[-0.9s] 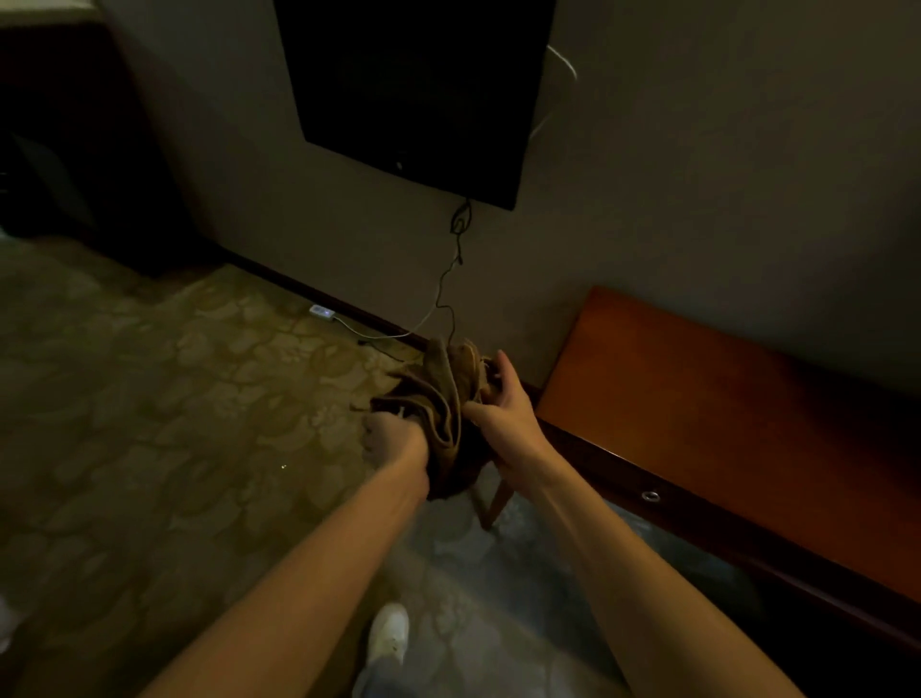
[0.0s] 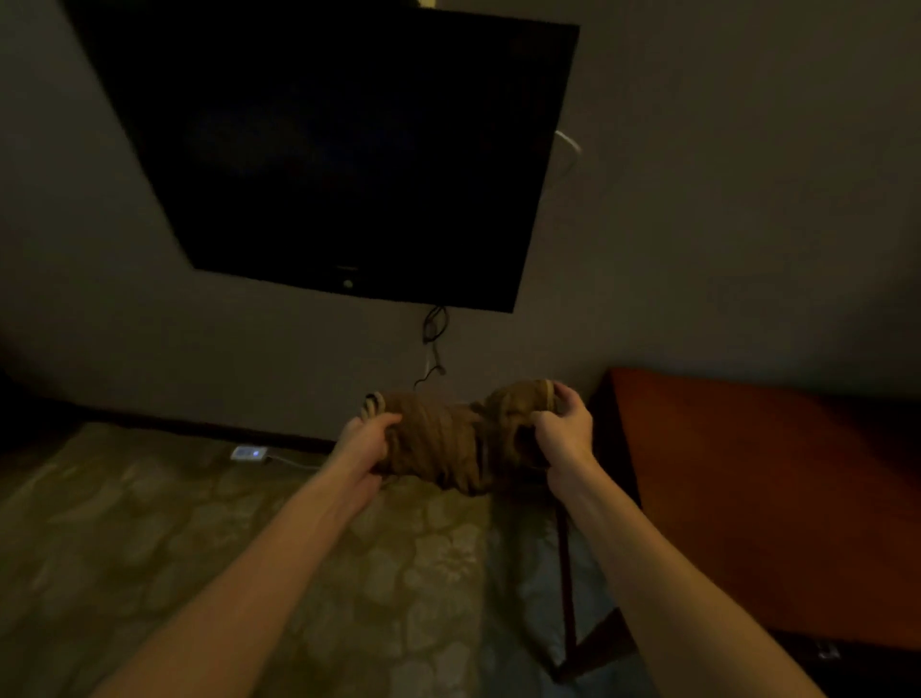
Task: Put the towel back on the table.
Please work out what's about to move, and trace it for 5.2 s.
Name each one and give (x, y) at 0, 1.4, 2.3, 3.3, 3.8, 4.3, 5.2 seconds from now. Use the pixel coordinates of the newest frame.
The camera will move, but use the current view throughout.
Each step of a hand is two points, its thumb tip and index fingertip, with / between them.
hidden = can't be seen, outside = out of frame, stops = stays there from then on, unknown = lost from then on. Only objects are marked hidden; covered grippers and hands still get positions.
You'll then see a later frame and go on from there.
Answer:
brown towel: (460, 440) (362, 436) (198, 389) (496, 352) (656, 345) (796, 351) (710, 383)
left hand: (400, 422)/(404, 414) (425, 378)/(431, 388) (263, 344)/(259, 350) (541, 317)/(563, 334) (707, 309)/(721, 320) (848, 310)/(843, 329) (732, 334)/(737, 330)
right hand: (532, 422)/(546, 387) (384, 471)/(410, 499) (178, 365)/(186, 365) (537, 368)/(583, 386) (698, 337)/(718, 344) (828, 341)/(842, 324) (737, 423)/(735, 431)

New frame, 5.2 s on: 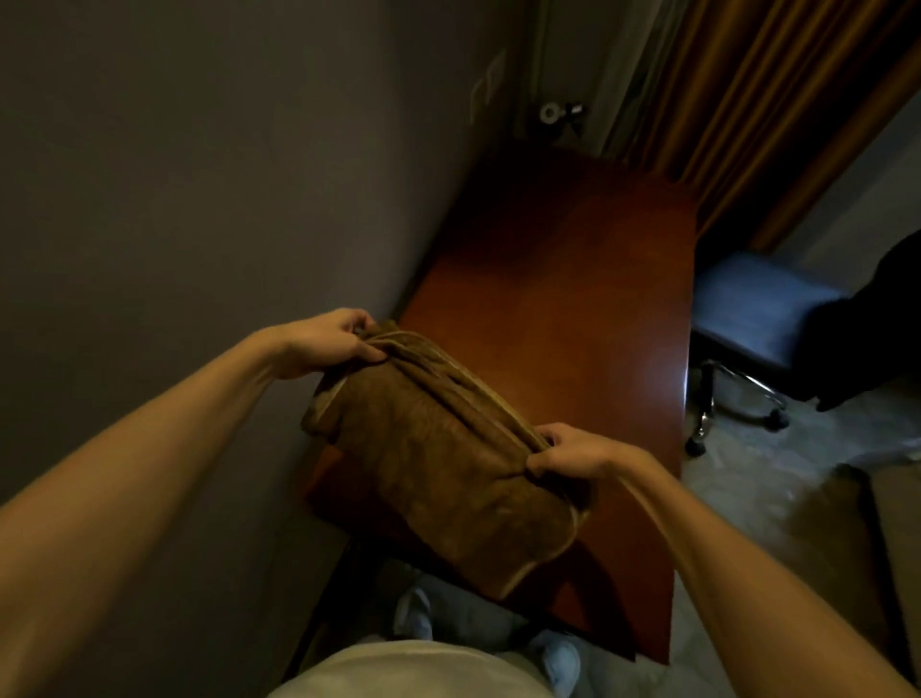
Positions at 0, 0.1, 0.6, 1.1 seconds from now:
brown towel: (443, 453) (439, 498) (414, 498) (411, 489)
left hand: (378, 362)/(375, 349) (366, 402)/(361, 388) (350, 453)/(318, 438) (333, 435)/(324, 417)
right hand: (524, 472)/(514, 461) (513, 502)/(507, 495) (482, 523)/(511, 498) (499, 465)/(511, 449)

